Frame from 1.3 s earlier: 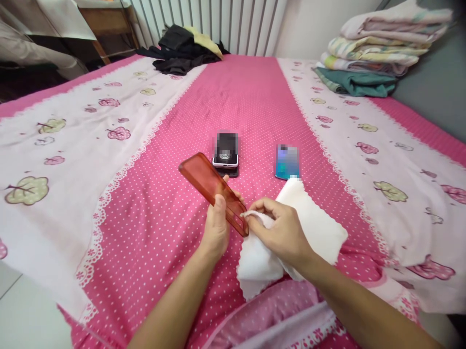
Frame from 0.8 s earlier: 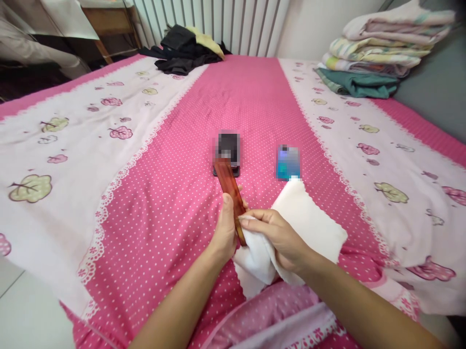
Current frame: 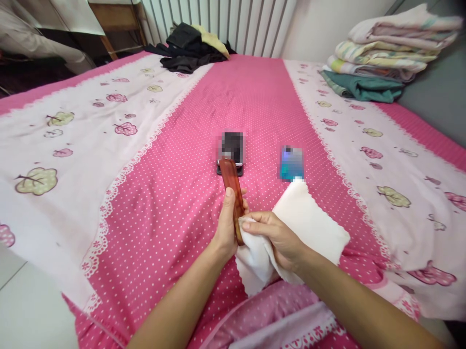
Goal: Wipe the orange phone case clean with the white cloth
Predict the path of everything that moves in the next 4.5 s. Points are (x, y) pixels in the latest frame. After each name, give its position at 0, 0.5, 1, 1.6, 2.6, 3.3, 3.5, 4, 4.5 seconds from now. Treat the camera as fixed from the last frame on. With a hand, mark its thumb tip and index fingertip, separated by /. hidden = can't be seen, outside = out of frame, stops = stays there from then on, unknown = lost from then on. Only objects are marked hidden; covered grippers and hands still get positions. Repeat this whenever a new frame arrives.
translucent orange phone case: (233, 196) (232, 197) (234, 200) (232, 203) (233, 202) (231, 188) (230, 187) (239, 190) (235, 188)
left hand: (225, 187)/(246, 195) (227, 185)/(243, 202) (231, 188)/(246, 204) (225, 187)/(246, 204) (227, 182)/(245, 206) (235, 187)/(234, 187) (233, 187)/(231, 186) (245, 196)/(243, 195) (243, 193)/(239, 191)
right hand: (241, 225)/(245, 233) (235, 230)/(236, 238) (236, 238)/(236, 248) (242, 239)/(238, 251) (241, 231)/(239, 233) (256, 222)/(251, 212) (257, 221)/(251, 211) (253, 211)/(250, 211) (262, 208)/(256, 210)

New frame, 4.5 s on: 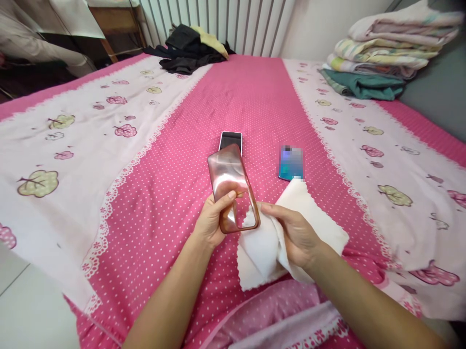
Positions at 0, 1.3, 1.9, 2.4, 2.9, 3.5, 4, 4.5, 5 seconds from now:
translucent orange phone case: (232, 189) (228, 189) (227, 188) (228, 190) (228, 191) (224, 189) (221, 190) (221, 185) (224, 184)
left hand: (241, 194)/(237, 191) (239, 193)/(232, 191) (237, 192)/(229, 190) (239, 193)/(230, 192) (239, 193)/(230, 195) (237, 193)/(229, 198) (233, 192)/(227, 191) (232, 190)/(226, 190) (235, 191)/(229, 186)
right hand: (260, 208)/(253, 211) (250, 210)/(253, 227) (252, 213)/(250, 212) (253, 221)/(253, 223) (249, 219)/(250, 224) (250, 215)/(253, 228) (248, 209)/(241, 227) (247, 215)/(243, 225) (251, 232)/(252, 225)

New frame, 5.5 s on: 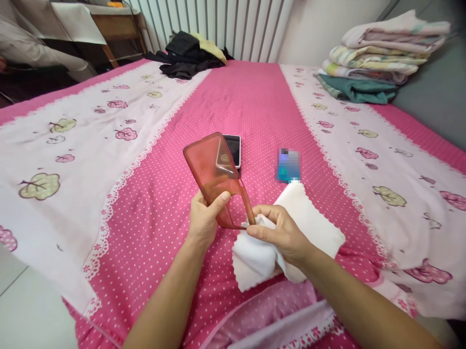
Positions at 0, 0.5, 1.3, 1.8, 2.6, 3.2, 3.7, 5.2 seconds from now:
translucent orange phone case: (218, 180) (211, 183) (202, 208) (191, 193) (183, 199) (200, 186) (205, 183) (196, 183)
white cleaning cloth: (285, 239) (289, 235) (289, 235) (283, 240) (282, 238) (283, 238) (284, 236) (316, 214)
left hand: (230, 192)/(223, 185) (227, 194)/(247, 182) (217, 215)/(249, 191) (202, 204)/(240, 182) (197, 222)/(237, 179) (202, 189)/(230, 173) (216, 181)/(224, 178) (212, 183)/(217, 178)
right hand: (244, 232)/(252, 231) (241, 230)/(233, 229) (233, 222)/(232, 234) (249, 206)/(242, 206) (256, 202)/(251, 201) (257, 203)/(251, 202) (266, 193)/(266, 195) (373, 216)/(364, 210)

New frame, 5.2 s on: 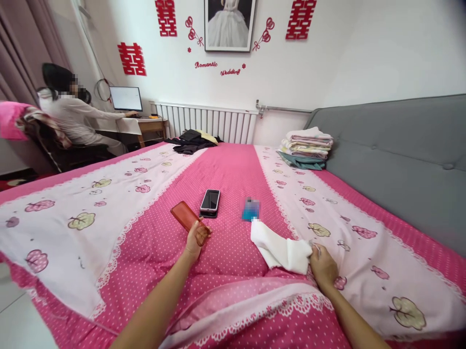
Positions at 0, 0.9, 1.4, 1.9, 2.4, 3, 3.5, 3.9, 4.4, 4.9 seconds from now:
translucent orange phone case: (189, 220) (188, 225) (188, 228) (188, 226) (187, 226) (206, 200) (231, 181) (236, 189) (239, 195) (225, 181)
white cleaning cloth: (280, 250) (285, 252) (286, 255) (286, 254) (286, 252) (269, 245) (261, 224) (257, 204) (256, 204) (247, 207)
left hand: (199, 220)/(204, 218) (195, 224)/(202, 220) (195, 225)/(202, 222) (195, 225)/(202, 221) (195, 224)/(201, 220) (212, 200)/(219, 197) (223, 176)/(243, 179) (227, 182)/(244, 187) (234, 187)/(250, 196) (234, 185)/(227, 174)
right hand: (314, 247)/(312, 245) (310, 250)/(307, 247) (310, 251)/(309, 248) (309, 251)/(309, 248) (303, 238)/(306, 236) (253, 210)/(253, 211) (252, 187)/(252, 191) (253, 177)/(253, 178) (248, 181)/(250, 183) (236, 185)/(239, 190)

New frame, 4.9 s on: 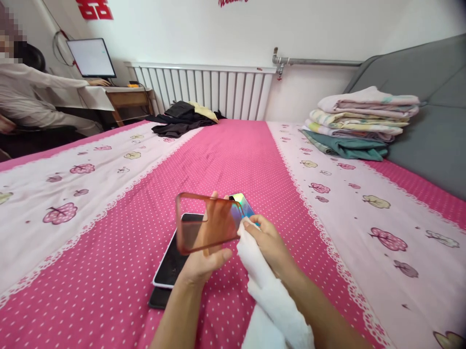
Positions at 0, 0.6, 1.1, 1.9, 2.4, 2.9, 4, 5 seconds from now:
translucent orange phone case: (210, 222) (206, 221) (200, 224) (209, 220) (222, 221) (219, 231) (217, 234) (219, 236)
white cleaning cloth: (271, 295) (263, 298) (260, 297) (256, 313) (264, 308) (259, 317) (263, 331) (271, 315)
left hand: (233, 248)/(219, 195) (212, 230)/(232, 210) (206, 236)/(228, 210) (192, 224)/(227, 203) (216, 224)/(244, 210) (199, 216)/(219, 200) (194, 214)/(218, 196) (200, 214)/(221, 198)
right hand: (240, 220)/(248, 225) (247, 228)/(244, 233) (237, 234)/(233, 224) (234, 243)/(222, 241) (251, 227)/(242, 224) (231, 265)/(219, 271) (233, 276)/(218, 282) (248, 266)/(231, 267)

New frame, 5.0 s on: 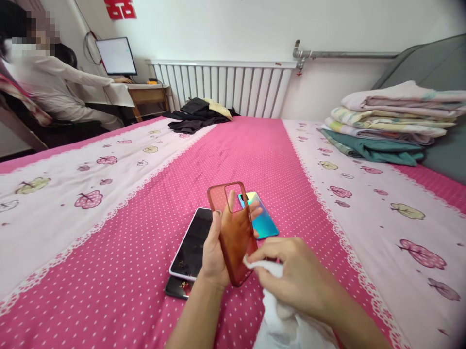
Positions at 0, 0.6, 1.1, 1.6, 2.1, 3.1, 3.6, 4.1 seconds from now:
translucent orange phone case: (234, 231) (268, 245) (262, 240) (282, 249) (283, 250) (247, 236) (247, 242) (240, 240)
white cleaning cloth: (287, 315) (288, 310) (287, 309) (302, 309) (304, 313) (286, 307) (289, 308) (285, 310)
left hand: (217, 207)/(236, 193) (287, 248)/(275, 210) (281, 240)/(272, 211) (303, 258)/(286, 216) (303, 261)/(279, 216) (257, 235)/(254, 207) (255, 240)/(258, 210) (240, 234)/(245, 204)
right hand: (263, 263)/(246, 262) (280, 220)/(273, 216) (276, 222)/(271, 220) (289, 211)/(295, 220) (283, 213)/(301, 229) (264, 226)/(269, 236) (264, 231)/(273, 239) (262, 239)/(272, 244)

